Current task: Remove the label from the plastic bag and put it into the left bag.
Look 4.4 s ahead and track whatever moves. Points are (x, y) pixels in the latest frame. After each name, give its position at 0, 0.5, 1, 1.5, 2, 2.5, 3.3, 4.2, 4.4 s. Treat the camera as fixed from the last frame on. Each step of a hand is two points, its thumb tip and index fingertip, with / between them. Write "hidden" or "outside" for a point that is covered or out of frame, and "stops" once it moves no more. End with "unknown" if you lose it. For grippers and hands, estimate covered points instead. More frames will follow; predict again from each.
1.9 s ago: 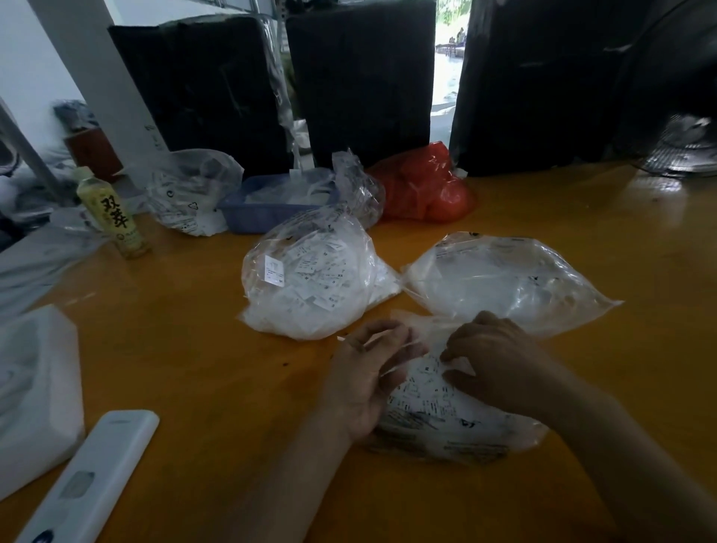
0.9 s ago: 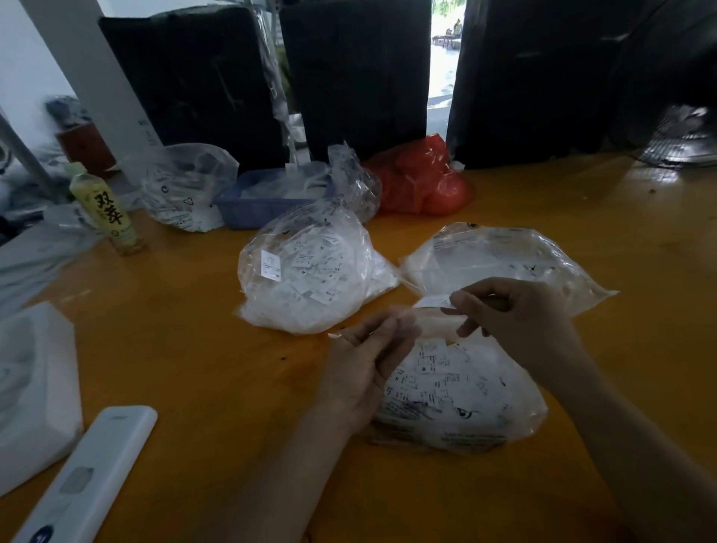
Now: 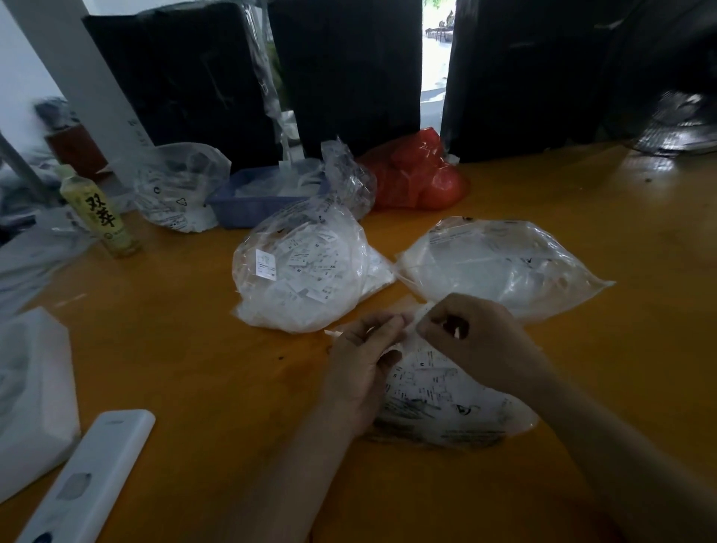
small white printed label: (421, 317) (429, 301) (439, 303) (431, 314) (421, 330) (414, 323) (345, 279) hidden hidden
small clear plastic pouch: (403, 313) (422, 329) (420, 326) (409, 327) (407, 329) (409, 326) (345, 279) hidden hidden
left hand: (404, 322)/(401, 314) (413, 328)/(410, 320) (400, 325)/(402, 317) (394, 319)/(402, 313) (401, 319)/(408, 312) (403, 323)/(402, 311) (344, 277)/(351, 260) (333, 252)/(338, 241) (384, 298)/(399, 298)
right hand: (418, 325)/(424, 331) (439, 299)/(447, 301) (456, 297)/(447, 284) (447, 303)/(434, 296) (436, 315)/(422, 310) (433, 311)/(437, 308) (451, 290)/(446, 282) (487, 292)/(488, 295) (476, 291)/(478, 267)

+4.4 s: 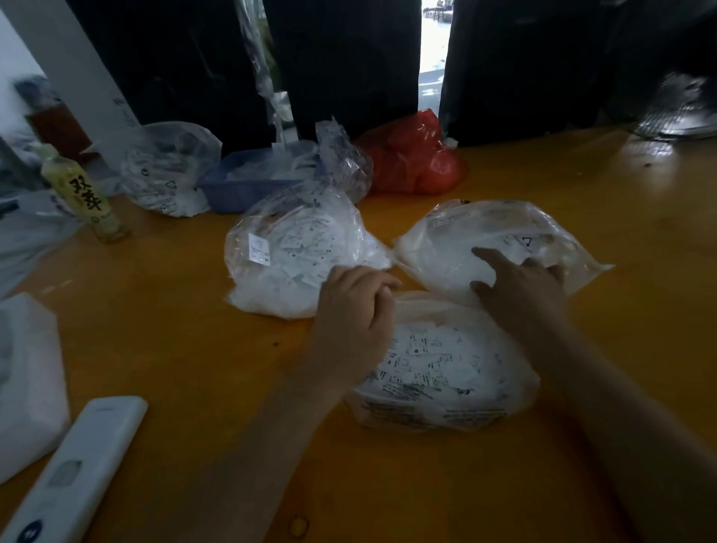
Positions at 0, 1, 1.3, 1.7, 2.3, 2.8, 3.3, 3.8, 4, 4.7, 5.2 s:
small white printed label: hidden hidden hidden hidden hidden hidden hidden (434, 298) (439, 284) (425, 301) (416, 322)
small clear plastic pouch: hidden hidden (499, 258) (414, 305) (412, 319) (392, 304) (394, 302) (397, 306) (408, 311) (409, 318) (409, 324)
left hand: (381, 282)/(396, 283) (379, 308)/(405, 307) (377, 308)/(403, 308) (408, 306)/(408, 301) (402, 315)/(405, 327) (387, 309)/(380, 300) (375, 298)/(387, 300) (381, 309)/(385, 298) (389, 311)/(395, 297) (392, 309)/(401, 297) (397, 306)/(408, 304)
right hand: (473, 276)/(476, 252) (505, 256)/(503, 238) (506, 255)/(506, 237) (437, 296)/(429, 286) (422, 306)/(419, 315) (417, 348)/(421, 337) (428, 315)/(431, 320) (437, 294)/(434, 272) (446, 279)/(446, 273) (435, 291)/(426, 283) (427, 302)/(423, 291)

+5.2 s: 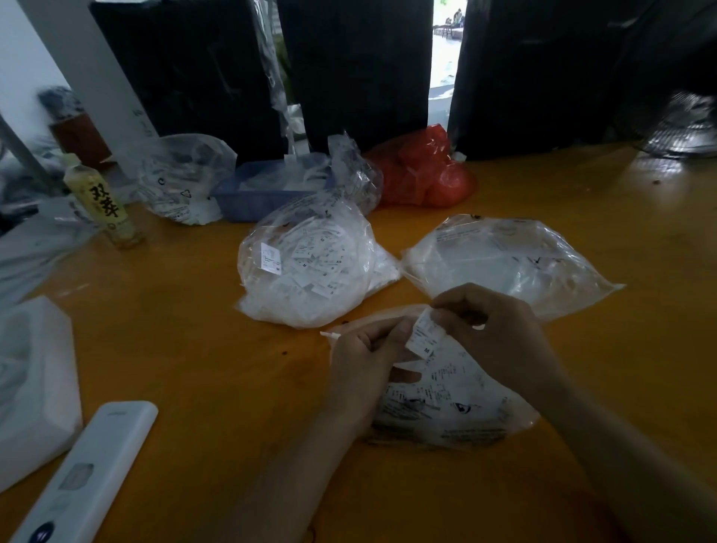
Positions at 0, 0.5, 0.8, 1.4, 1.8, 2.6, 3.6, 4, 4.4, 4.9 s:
small white printed label: (426, 334) (419, 327) (324, 247) hidden hidden hidden hidden hidden hidden hidden
small white printed label: hidden hidden hidden hidden hidden hidden hidden (435, 330) (456, 295) (443, 309)
small clear plastic pouch: (419, 336) (415, 326) (324, 247) hidden hidden hidden hidden hidden hidden hidden
small clear plastic pouch: hidden hidden hidden hidden hidden (419, 317) (394, 308) (403, 313) (421, 322) (430, 331)
left hand: (408, 317)/(418, 316) (413, 325)/(407, 297) (307, 244)/(317, 230) (327, 240)/(313, 245) (333, 245)/(316, 244) (418, 321)/(406, 305) (404, 313)/(392, 311) (397, 322)/(395, 310) (403, 315)/(408, 309) (419, 328)/(418, 316)
right hand: (437, 314)/(434, 303) (438, 315)/(427, 304) (487, 267)/(477, 259) (493, 295)/(489, 292) (499, 270)/(497, 273) (433, 320)/(434, 278) (431, 357)/(428, 355) (447, 314)/(442, 311) (463, 293)/(455, 277) (446, 307)/(435, 290)

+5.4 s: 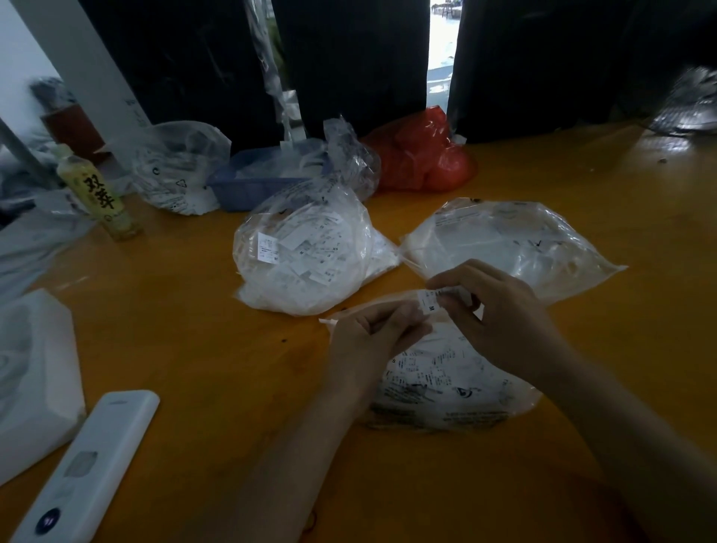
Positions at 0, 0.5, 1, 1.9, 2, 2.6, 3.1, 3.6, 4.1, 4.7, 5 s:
small white printed label: (434, 300) (443, 292) (438, 308) (410, 324) (418, 312) hidden hidden hidden hidden hidden hidden
small clear plastic pouch: (421, 308) (430, 313) (428, 318) (408, 323) (415, 311) hidden hidden hidden hidden hidden hidden
small clear plastic pouch: hidden hidden hidden hidden hidden hidden hidden (427, 307) (425, 306) (421, 305) (403, 296)
left hand: (408, 303)/(417, 302) (417, 314)/(424, 306) (415, 312)/(424, 304) (407, 296)/(418, 289) (413, 302)/(413, 282) (301, 250)/(297, 254) (306, 235)/(299, 227) (457, 307)/(432, 286) (414, 291)/(429, 286) (411, 304)/(410, 299) (397, 297)/(396, 290)
right hand: (442, 296)/(428, 283) (448, 288)/(437, 274) (440, 304)/(422, 270) (422, 318)/(418, 306) (433, 304)/(428, 295) (506, 268)/(506, 257) (510, 266)/(510, 264) (446, 315)/(438, 303) (439, 302)/(431, 290) (433, 295)/(437, 308) (424, 338)/(417, 321)

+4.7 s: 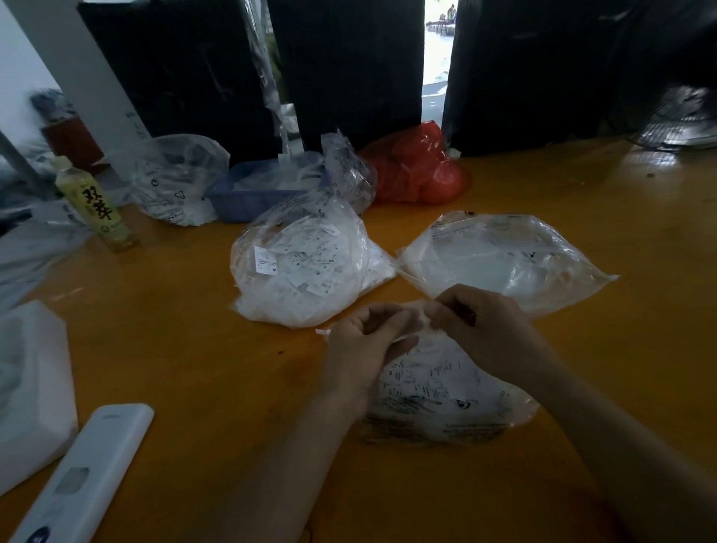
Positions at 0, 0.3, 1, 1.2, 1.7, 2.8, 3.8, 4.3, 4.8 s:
small white printed label: hidden hidden hidden hidden hidden (438, 308) (433, 323) (433, 327) (430, 316)
small clear plastic pouch: (417, 317) (399, 308) (401, 311) (402, 313) (405, 313) (421, 321) (411, 323) stops
left hand: (407, 316)/(406, 311) (393, 309)/(392, 302) (393, 312)/(395, 303) (393, 313)/(395, 303) (396, 313)/(397, 305) (407, 323)/(409, 309) (408, 318)/(408, 309) (408, 317)/(410, 308) (404, 316)/(404, 310)
right hand: (429, 306)/(433, 319) (420, 350)/(414, 332) (417, 351)/(409, 327) (418, 356)/(413, 343) (422, 371)/(420, 353) (441, 311)/(443, 297) (431, 327)/(434, 310) (431, 331)/(432, 315) (437, 315)/(431, 295)

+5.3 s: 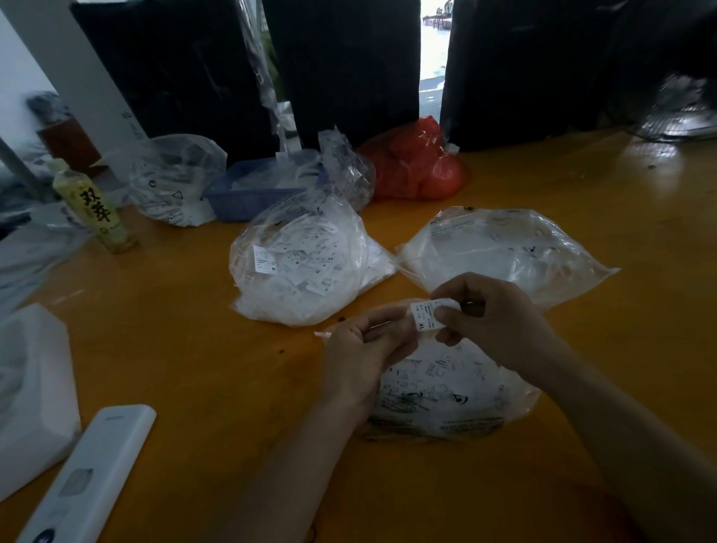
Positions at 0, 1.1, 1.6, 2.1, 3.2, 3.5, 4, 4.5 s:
small white printed label: (431, 313) (427, 319) (426, 324) (412, 330) hidden hidden hidden hidden
small clear plastic pouch: hidden hidden hidden hidden hidden hidden (424, 278) (429, 316)
left hand: (412, 317)/(411, 306) (410, 315)/(410, 307) (412, 318)/(411, 304) (407, 310)/(409, 303) (301, 253)/(300, 254) (317, 239)/(310, 233) (437, 290)/(437, 283) (430, 313)/(429, 319)
right hand: (439, 310)/(438, 300) (436, 314)/(441, 306) (433, 321)/(435, 314) (422, 320)/(426, 311) (488, 286)/(482, 268) (492, 274)/(490, 274) (450, 271)/(430, 277) (432, 303)/(428, 309)

